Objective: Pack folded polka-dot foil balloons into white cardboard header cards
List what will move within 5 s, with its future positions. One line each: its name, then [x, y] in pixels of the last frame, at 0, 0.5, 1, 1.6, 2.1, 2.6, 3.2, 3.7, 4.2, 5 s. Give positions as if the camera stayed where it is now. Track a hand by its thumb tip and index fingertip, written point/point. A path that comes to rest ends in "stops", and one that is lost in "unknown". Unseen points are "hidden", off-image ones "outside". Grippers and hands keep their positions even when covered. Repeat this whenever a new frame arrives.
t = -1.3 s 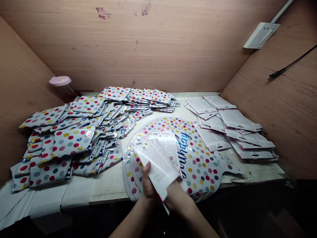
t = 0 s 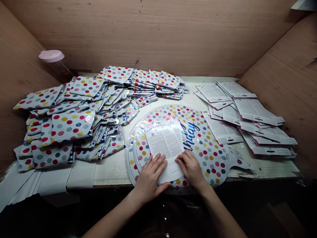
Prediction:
white cardboard header card: [166, 152] [168, 154] [167, 148] [173, 144] [249, 109] [263, 117] stops
white cardboard header card: [175, 141] [175, 141] [175, 141] [175, 141] [175, 141] [165, 143] [163, 167] [109, 159] [129, 141] [134, 142]
folded polka-dot foil balloon: [168, 81] [168, 81] [168, 81] [168, 81] [168, 81] [168, 81] [168, 81] [168, 81] [163, 79] [167, 153]
left hand: [169, 185]/[170, 162] [165, 187]/[170, 173] [164, 165]/[152, 154] [161, 152]/[156, 144] [167, 147]/[152, 137] [151, 140]/[150, 142] unknown
right hand: [179, 157]/[177, 161] [182, 194]/[183, 189] [176, 162]/[185, 157] [167, 162]/[167, 152] [252, 131]/[247, 118] [192, 159]/[184, 153] [183, 165]/[177, 164] [175, 129]/[170, 132] [162, 83]/[161, 77] [167, 171]/[155, 155]

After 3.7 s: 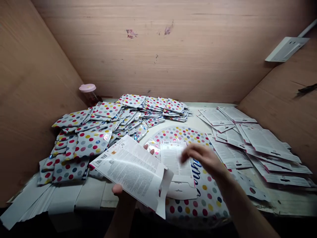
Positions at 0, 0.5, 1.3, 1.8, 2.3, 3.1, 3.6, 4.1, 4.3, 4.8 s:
white cardboard header card: [135, 172] [150, 163] [151, 160] [165, 169] [161, 164] [169, 158] [170, 165] [171, 165] [174, 168] [173, 171]
folded polka-dot foil balloon: [175, 106] [170, 104] [177, 173] hidden hidden hidden hidden hidden hidden hidden
left hand: [116, 178]/[151, 161] [131, 165]/[157, 147] [138, 165]/[161, 147] [152, 168]/[169, 155] [159, 163]/[169, 157] [179, 186]/[181, 166] [177, 186]/[182, 171] [181, 209]/[182, 171] [179, 208]/[185, 176] [176, 211]/[181, 198]
right hand: [184, 150]/[179, 152] [170, 108]/[169, 103] [178, 192]/[166, 173] [166, 194]/[158, 172] unknown

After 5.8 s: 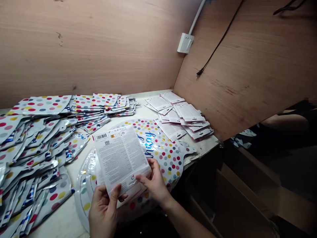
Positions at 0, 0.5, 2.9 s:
white cardboard header card: [121, 162] [187, 113] [187, 113]
left hand: [119, 185]/[115, 185] [106, 176]/[90, 179] unknown

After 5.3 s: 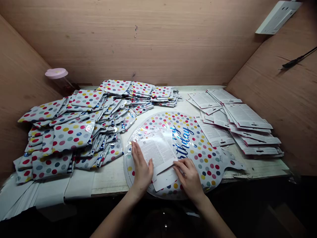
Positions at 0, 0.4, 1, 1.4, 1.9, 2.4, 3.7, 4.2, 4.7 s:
white cardboard header card: [158, 159] [159, 159] [159, 161] [162, 162] [160, 157] [227, 119] [243, 112] stops
white cardboard header card: [161, 154] [161, 154] [161, 154] [161, 154] [161, 154] [161, 154] [146, 174] [132, 169] [119, 165]
left hand: [151, 157]/[140, 141] [167, 191]/[164, 164] [167, 191]/[164, 165] [164, 195]/[165, 172] [155, 172]/[146, 163] [155, 161]/[144, 149] unknown
right hand: [180, 168]/[175, 165] [172, 164]/[170, 166] [170, 163]/[170, 166] [185, 208]/[191, 211] [169, 170]/[177, 167] [229, 141]/[229, 142] [166, 174]/[156, 168] [166, 100]/[162, 99] [166, 96]/[162, 100]

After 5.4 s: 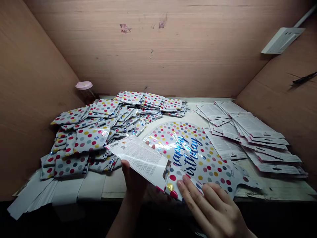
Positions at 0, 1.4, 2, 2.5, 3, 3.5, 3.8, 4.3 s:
white cardboard header card: [141, 162] [149, 168] [169, 167] [169, 170] [169, 170] [168, 169] [171, 171] [168, 165]
folded polka-dot foil balloon: [176, 184] [172, 204] hidden hidden hidden hidden hidden hidden
left hand: [121, 158]/[145, 143] [132, 165]/[157, 148] unknown
right hand: [196, 201]/[180, 186] [172, 203]/[164, 182] [187, 182]/[182, 177] [181, 181]/[177, 182] [182, 181]/[178, 180] [181, 178]/[178, 182] [185, 212]/[188, 216] [177, 183]/[180, 188]

